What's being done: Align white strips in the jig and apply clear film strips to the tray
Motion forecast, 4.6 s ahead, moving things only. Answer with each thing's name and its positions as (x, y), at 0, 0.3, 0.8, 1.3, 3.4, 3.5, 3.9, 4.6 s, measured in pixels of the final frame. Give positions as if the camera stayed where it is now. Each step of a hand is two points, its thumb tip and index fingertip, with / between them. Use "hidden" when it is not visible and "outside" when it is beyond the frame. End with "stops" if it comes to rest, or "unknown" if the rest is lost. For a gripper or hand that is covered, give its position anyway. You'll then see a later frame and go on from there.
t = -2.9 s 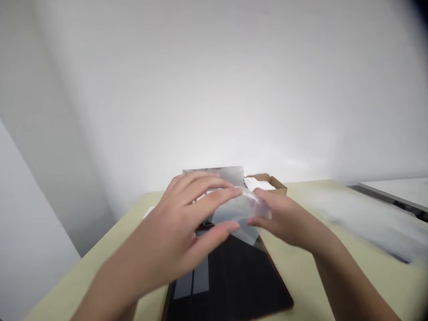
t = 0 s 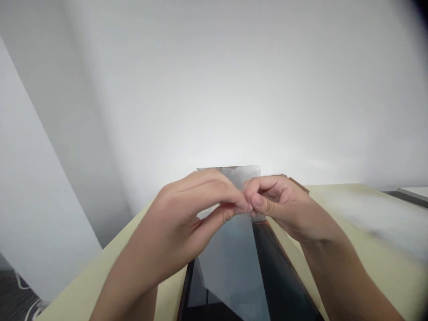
clear plastic backing sheet: (264, 263) (265, 264) (274, 263) (279, 269) (305, 225) (355, 263) (355, 270) (316, 249)
frosted film strip: (211, 263) (212, 266) (209, 273) (203, 271) (40, 256) (19, 268) (245, 199) (237, 239)
frosted film strip: (231, 267) (233, 268) (235, 268) (232, 269) (137, 237) (116, 236) (266, 193) (245, 237)
frosted film strip: (251, 267) (253, 270) (257, 268) (262, 268) (254, 205) (292, 243) hidden hidden
left hand: (236, 205)/(248, 212) (236, 205)/(260, 201) (230, 200)/(250, 202) (217, 191)/(243, 211) unknown
right hand: (248, 199)/(249, 211) (251, 196)/(250, 210) (255, 191)/(254, 213) (271, 193)/(271, 228) (320, 175)/(330, 195) (341, 185)/(337, 204) (327, 245)/(339, 242) (241, 245)/(245, 255)

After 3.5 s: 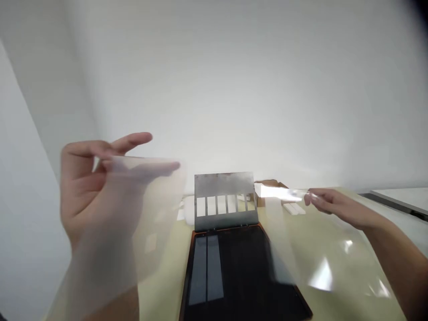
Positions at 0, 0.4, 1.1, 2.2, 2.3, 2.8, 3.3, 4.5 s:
clear plastic backing sheet: (324, 250) (331, 261) (301, 246) stops
frosted film strip: (97, 245) (237, 200) (229, 242) (233, 266) (233, 267) (231, 267) (225, 275) (231, 269)
frosted film strip: (150, 227) (260, 196) (242, 235) (244, 256) (244, 258) (248, 260) (248, 265) (244, 260)
left hand: (141, 160)/(119, 158) (236, 177)/(233, 180) (219, 214)/(217, 209) (238, 272)/(235, 251) (239, 275)/(236, 249) (239, 290)/(238, 252) (233, 260)/(236, 250) (226, 248)/(227, 242)
right hand: (315, 189)/(314, 205) (310, 242)/(320, 239) (236, 244)/(239, 254) (241, 275)/(236, 240) (241, 279)/(236, 240) (248, 286)/(237, 240) (242, 268)/(237, 245) (243, 252)/(240, 243)

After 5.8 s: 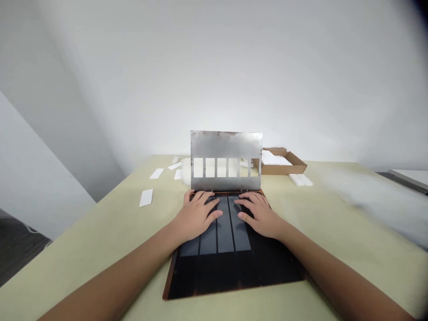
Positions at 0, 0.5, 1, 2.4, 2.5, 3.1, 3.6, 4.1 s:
clear plastic backing sheet: (304, 216) (304, 216) (315, 226) (245, 138) (239, 139) (244, 143) (254, 139) (265, 136)
frosted film strip: hidden hidden hidden (228, 134) (221, 137) (219, 141) (226, 135) (236, 126)
left hand: (220, 211)/(221, 201) (217, 209)/(219, 202) (215, 202)/(221, 198) (232, 148)/(239, 153) (231, 147)/(238, 151) (232, 147)/(244, 151) (232, 149)/(253, 149) (229, 145)/(248, 147)
right hand: (238, 214)/(235, 204) (302, 216)/(297, 193) (300, 218)/(297, 208) (245, 155)/(245, 163) (244, 156)/(243, 162) (246, 154)/(243, 161) (250, 154)/(249, 167) (251, 141)/(250, 163)

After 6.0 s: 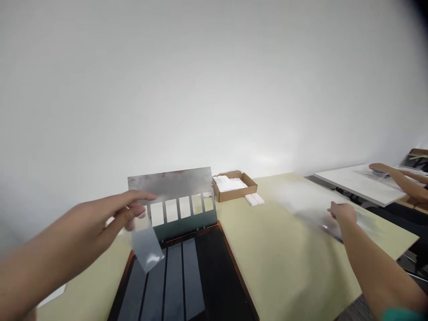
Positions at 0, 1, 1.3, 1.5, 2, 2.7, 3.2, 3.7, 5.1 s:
frosted film strip: (146, 245) (215, 295) (212, 286) (209, 285) (206, 275) stops
left hand: (139, 207)/(146, 200) outside/(216, 313) (102, 258)/(108, 247) (109, 259)/(112, 251) (65, 266)/(80, 255) (32, 269)/(38, 254) (52, 265)/(53, 253) (49, 264)/(66, 251) (51, 264)/(71, 253)
right hand: (329, 196)/(333, 196) (206, 258)/(203, 244) (208, 254)/(206, 248) (208, 249)/(206, 251) (208, 249)/(204, 245) stops

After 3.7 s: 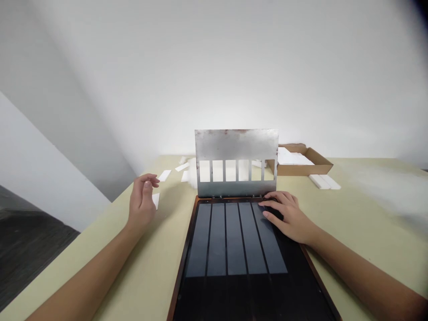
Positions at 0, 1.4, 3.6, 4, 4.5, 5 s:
slotted metal jig lid: (237, 163) (237, 163) (238, 250) stops
right hand: (266, 213)/(260, 206) (266, 212)/(260, 205) (256, 308)/(248, 301) (258, 315)/(254, 297) outside/(258, 292) outside/(260, 294)

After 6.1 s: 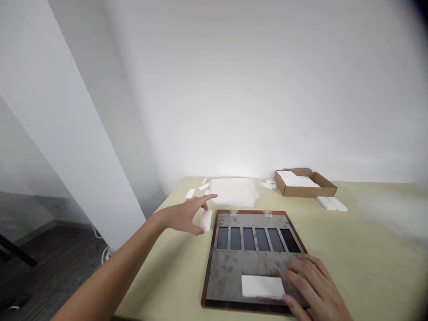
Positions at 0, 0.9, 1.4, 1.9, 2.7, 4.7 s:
white rectangular strip: (206, 220) (222, 236) (222, 237) (223, 238) (223, 239) (218, 245)
left hand: (200, 232)/(215, 197) (218, 251)/(234, 214) (217, 251)/(226, 215) (218, 249)/(225, 217) (221, 254)/(225, 233) unknown
right hand: (290, 289)/(285, 278) (297, 283)/(290, 276) (297, 282)/(291, 277) (296, 281)/(290, 275) (297, 281)/(290, 276) (295, 171)/(298, 171)

